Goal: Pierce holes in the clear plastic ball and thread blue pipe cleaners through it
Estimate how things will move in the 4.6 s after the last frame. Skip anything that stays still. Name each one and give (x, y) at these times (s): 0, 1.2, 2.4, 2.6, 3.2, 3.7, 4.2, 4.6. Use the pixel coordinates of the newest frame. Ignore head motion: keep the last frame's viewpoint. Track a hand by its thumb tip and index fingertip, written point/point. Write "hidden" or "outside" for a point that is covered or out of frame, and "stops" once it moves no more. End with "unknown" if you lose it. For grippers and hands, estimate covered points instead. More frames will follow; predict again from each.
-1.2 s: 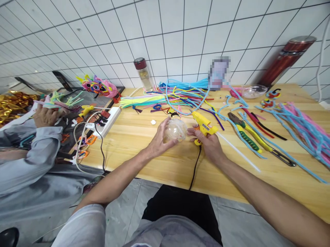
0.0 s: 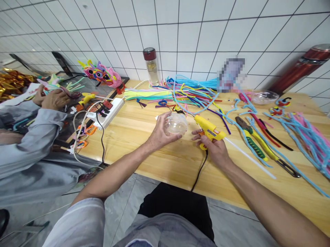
yellow hot glue gun: (208, 129) (208, 131) (206, 132) (207, 132) (203, 136) (202, 139) stops
left hand: (182, 137)/(171, 113) (174, 121)/(174, 121) (174, 123)/(172, 118) (178, 134)/(172, 116) (180, 139)/(174, 114) (181, 141)/(176, 115) stops
right hand: (201, 135)/(196, 132) (200, 137)/(197, 134) (200, 139)/(196, 136) (199, 139)/(195, 137) (196, 142)/(191, 141) (196, 146)/(193, 146) (196, 146)/(194, 147) (195, 146)/(194, 149)

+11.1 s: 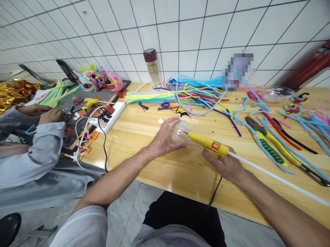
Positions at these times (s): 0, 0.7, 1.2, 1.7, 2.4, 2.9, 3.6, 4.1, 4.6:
clear plastic ball: (181, 133) (181, 133) (180, 133) (181, 132) (181, 131) (170, 122) (119, 101) (132, 106) (151, 113)
yellow hot glue gun: (209, 144) (209, 144) (209, 144) (210, 144) (210, 144) (225, 130) (155, 117) hidden hidden
left hand: (186, 148)/(181, 120) (185, 148)/(181, 120) (186, 148)/(181, 121) (186, 148)/(181, 120) (185, 147)/(180, 119) (177, 131)/(165, 109) (129, 106)/(108, 91) (143, 112)/(120, 96) (162, 122)/(142, 102)
right hand: (202, 150)/(204, 156) (202, 151)/(204, 156) (202, 151)/(203, 156) (203, 150)/(205, 156) (203, 150)/(205, 156) (224, 136)/(210, 138) (154, 113)/(152, 120) (186, 97)/(184, 99) (176, 84)/(181, 83)

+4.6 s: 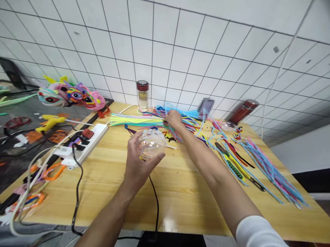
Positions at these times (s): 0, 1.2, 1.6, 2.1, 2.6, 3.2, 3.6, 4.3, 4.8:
clear plastic ball: (152, 144) (172, 191) (183, 189) (193, 185) (193, 195) (195, 197) stops
light blue pipe cleaner: (180, 137) (186, 165) (191, 172) (236, 178) (251, 209) (254, 221) stops
left hand: (163, 153)/(142, 132) (183, 204)/(162, 174) (191, 202)/(180, 176) (202, 198)/(188, 172) (202, 209)/(190, 182) (199, 208)/(192, 183) (195, 203)/(192, 184) (194, 198)/(192, 184) (191, 199)/(191, 184)
right hand: (165, 112)/(168, 111) (185, 143)/(187, 141) (187, 138)/(186, 135) (239, 165)/(235, 156) (206, 202)/(208, 206) (204, 199)/(208, 205) stops

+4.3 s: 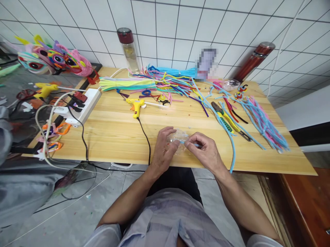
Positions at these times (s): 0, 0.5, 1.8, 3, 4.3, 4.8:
clear plastic ball: (178, 141) (179, 142) (176, 142) (174, 141) (171, 143) (175, 115)
light blue pipe cleaner: (233, 162) (233, 162) (232, 162) (231, 159) (268, 181) (225, 169)
left hand: (177, 141)/(176, 132) (174, 141)/(176, 132) (173, 139)/(173, 132) (169, 138)/(168, 130) (146, 139)/(165, 118) (160, 106)/(171, 94)
right hand: (185, 142)/(188, 147) (185, 142)/(189, 147) (185, 143)/(188, 145) (183, 143)/(188, 142) (192, 167)/(197, 166) (193, 123)/(195, 127)

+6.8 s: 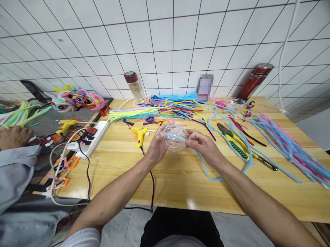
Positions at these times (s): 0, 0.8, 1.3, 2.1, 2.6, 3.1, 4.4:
clear plastic ball: (175, 138) (175, 137) (175, 139) (176, 138) (177, 138) (176, 140) (180, 142)
light blue pipe cleaner: (208, 176) (205, 174) (206, 175) (209, 170) (208, 169) (208, 171) (212, 164)
left hand: (165, 131)/(169, 126) (166, 129)/(171, 126) (174, 135)/(173, 126) (168, 132)/(174, 126) (167, 130)/(173, 125) (186, 154)/(183, 129) (186, 154)/(181, 130)

